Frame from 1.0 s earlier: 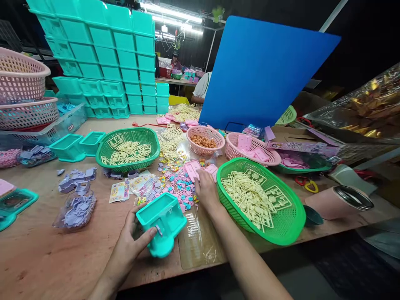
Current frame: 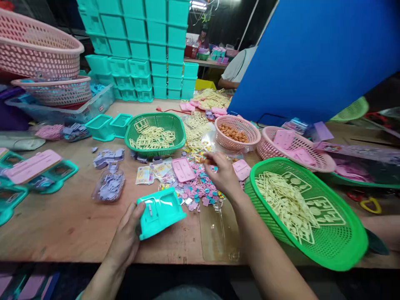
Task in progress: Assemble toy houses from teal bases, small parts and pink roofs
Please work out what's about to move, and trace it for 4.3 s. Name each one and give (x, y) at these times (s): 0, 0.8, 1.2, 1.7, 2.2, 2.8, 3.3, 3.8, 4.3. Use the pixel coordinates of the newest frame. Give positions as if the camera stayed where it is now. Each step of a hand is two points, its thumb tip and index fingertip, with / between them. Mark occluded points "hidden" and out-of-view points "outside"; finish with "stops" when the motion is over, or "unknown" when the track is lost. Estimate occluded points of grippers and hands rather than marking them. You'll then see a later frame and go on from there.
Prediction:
teal toy house base: (161, 212) (166, 236) (170, 235) (177, 239) (173, 234) (163, 236) (142, 242) (153, 247) (153, 245)
small brown bear figure: hidden (176, 225) (185, 231) (193, 241) (186, 232) (178, 230) (157, 233) (169, 236) (169, 235)
clear plastic window cover: hidden hidden hidden hidden (239, 196) (197, 222) (186, 241) (184, 231) (181, 230)
left hand: (146, 200)/(151, 198) (155, 220)/(154, 211) (161, 218)/(162, 216) (170, 223)/(167, 215) (163, 218)/(165, 214) (155, 221)/(156, 217) (132, 230)/(137, 224) (148, 238)/(142, 219) (151, 239)/(142, 220)
right hand: (208, 164)/(204, 159) (172, 212)/(177, 216) (227, 205)/(221, 194) (192, 233)/(185, 233) (243, 207)/(236, 198) (212, 229)/(198, 221) (192, 268)/(185, 240) (184, 221)/(182, 225) (181, 227)/(177, 227)

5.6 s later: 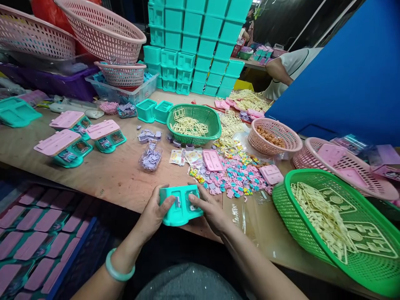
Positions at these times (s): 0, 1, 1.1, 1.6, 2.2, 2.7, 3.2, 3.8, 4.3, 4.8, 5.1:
teal toy house base: (181, 205) (175, 208) (175, 204) (159, 207) (156, 203) (169, 202) (171, 201) (172, 204) (178, 203) stops
small brown bear figure: hidden (185, 204) (181, 200) (169, 201) (164, 194) hidden hidden (186, 197) hidden hidden hidden
clear plastic window cover: (194, 201) (183, 208) (183, 203) (170, 204) (165, 196) (184, 190) (186, 191) (187, 196) (193, 198) (195, 200) (197, 204)
lavender plastic door piece: hidden hidden hidden (191, 170) (190, 193) (177, 206) (177, 203) (182, 216) (188, 218) (186, 217) (186, 221)
left hand: (174, 194)/(170, 187) (176, 203)/(167, 184) (175, 201)/(166, 184) (151, 192)/(151, 186) (139, 193)/(145, 194) (163, 195)/(158, 187) (166, 196)/(160, 188) (175, 212)/(158, 195) (184, 218)/(162, 197) (180, 221)/(168, 193) (180, 225)/(170, 194)
right hand: (190, 195)/(187, 186) (194, 187)/(193, 178) (197, 166)/(196, 161) (196, 172)/(192, 172) (187, 204)/(191, 183) (181, 210)/(182, 199) (175, 211)/(177, 202) (184, 225)/(186, 212) (189, 231)/(192, 215) (187, 223)/(188, 213) (187, 226)/(188, 219)

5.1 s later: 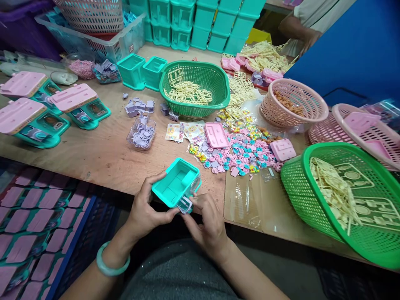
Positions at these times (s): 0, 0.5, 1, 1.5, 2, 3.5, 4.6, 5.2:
teal toy house base: (177, 185) (183, 184) (185, 184) (186, 185) (187, 188) (175, 178) (166, 183) (175, 185)
small brown bear figure: hidden hidden hidden hidden hidden (186, 167) (176, 174) hidden
clear plastic window cover: (196, 185) hidden hidden hidden hidden (188, 169) (177, 176) (192, 179)
lavender plastic door piece: (184, 204) (192, 205) (192, 205) (191, 208) (190, 211) (168, 178) (158, 182) (184, 191)
tiny teal knob: hidden hidden hidden hidden hidden (215, 163) (202, 180) (193, 202)
left hand: (178, 208)/(165, 176) (183, 206)/(174, 179) (181, 207)/(173, 179) (181, 206)/(165, 174) (183, 208)/(163, 170) (164, 178)/(165, 173) (148, 179)/(155, 176) (175, 192)/(164, 173)
right hand: (185, 210)/(187, 203) (188, 213)/(190, 200) (192, 208)/(188, 200) (189, 207)/(184, 191) (189, 202)/(182, 191) (219, 163)/(214, 164) (205, 180)/(201, 183) (202, 201)/(198, 204)

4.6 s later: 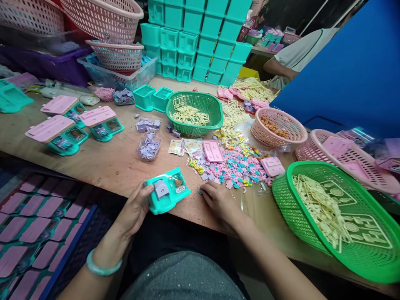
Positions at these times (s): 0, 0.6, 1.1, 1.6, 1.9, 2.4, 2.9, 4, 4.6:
teal toy house base: (168, 191) (176, 193) (179, 195) (189, 200) (201, 194) stops
clear plastic window cover: (178, 183) (191, 186) (194, 188) hidden hidden hidden hidden hidden hidden
lavender plastic door piece: (161, 189) (183, 199) (187, 202) (183, 214) (197, 209) stops
tiny teal knob: (200, 191) (191, 204) (191, 205) hidden hidden hidden hidden hidden hidden
printed sticker packet: (193, 148) (193, 148) (193, 148) (193, 148) (193, 148) (195, 144) (192, 145) (213, 156) (187, 140)
left hand: (155, 183)/(159, 182) (176, 195)/(167, 180) (182, 202)/(170, 183) (184, 207)/(180, 180) (194, 189)/(195, 167) (194, 152)/(193, 143) (186, 138)/(185, 143) (219, 141)/(216, 143) (188, 128)/(186, 133)
right hand: (203, 190)/(199, 194) (198, 204)/(195, 206) (196, 206)/(191, 210) (216, 205)/(218, 188) (229, 191)/(227, 179) (218, 159)/(215, 156) (210, 147)/(208, 144) (212, 140)/(211, 145) (198, 107)/(199, 105)

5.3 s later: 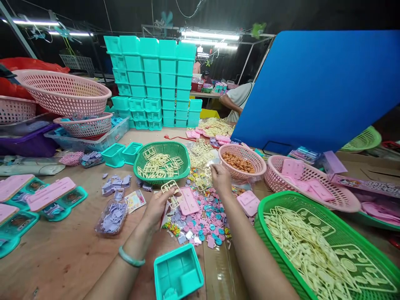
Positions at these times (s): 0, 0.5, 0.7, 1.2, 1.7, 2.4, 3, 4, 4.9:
printed sticker packet: (166, 213) (173, 222) (172, 218) (170, 209) (168, 211) (164, 223) (194, 257) outside (213, 275)
cream plastic accessory frame: (171, 190) (178, 197) (180, 192) (173, 183) (172, 189) (171, 192) (200, 216) (280, 277) (223, 255)
cream plastic accessory frame: hidden hidden hidden (192, 181) (190, 178) (190, 188) (228, 225) (287, 286) (226, 260)
cream plastic utensil frame: hidden hidden hidden hidden hidden hidden hidden (278, 224) (237, 232)
left hand: (180, 189)/(180, 189) (186, 191)/(183, 196) (190, 189)/(186, 192) (182, 184)/(179, 185) (179, 189)/(176, 189) (181, 192)/(180, 191) (209, 216)/(209, 209) (289, 282)/(273, 277) unknown
right hand: (207, 167)/(205, 168) (209, 181)/(207, 186) (203, 180)/(203, 186) (198, 175)/(198, 180) (187, 183)/(190, 190) (193, 183)/(197, 174) (241, 228)/(236, 230) (283, 240)/(274, 229) (225, 238)/(223, 220)

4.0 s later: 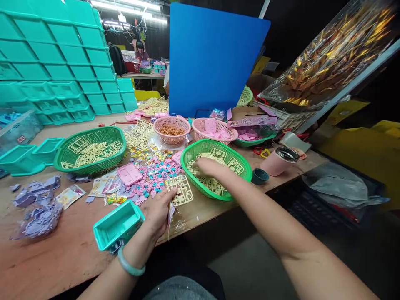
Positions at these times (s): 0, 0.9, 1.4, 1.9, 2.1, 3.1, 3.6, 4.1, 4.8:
teal toy house base: (119, 227) (119, 227) (119, 227) (116, 236) (112, 237) (120, 236) (120, 236) (112, 250) (114, 246)
pink roof lid: (129, 173) (129, 173) (129, 173) (129, 173) (129, 173) (115, 171) (120, 206) (121, 225) (129, 222)
printed sticker packet: (171, 215) (129, 207) (102, 202) (113, 232) (108, 236) (106, 238) hidden hidden hidden
cream plastic accessory frame: (179, 189) (137, 193) (109, 195) (114, 229) (108, 233) (105, 236) hidden hidden hidden
cream plastic accessory frame: (181, 191) (139, 194) (110, 196) (114, 229) (109, 232) (107, 235) hidden hidden hidden
cream plastic utensil frame: (194, 165) (149, 175) (114, 196) (115, 227) (110, 231) (105, 233) hidden hidden hidden
right hand: (198, 174)/(193, 169) (138, 181)/(144, 173) (92, 206)/(112, 182) (122, 226)/(111, 231) (116, 232)/(105, 227) (118, 170)/(118, 171) (100, 208)/(106, 198) (115, 253)/(93, 226) (120, 253)/(98, 225)

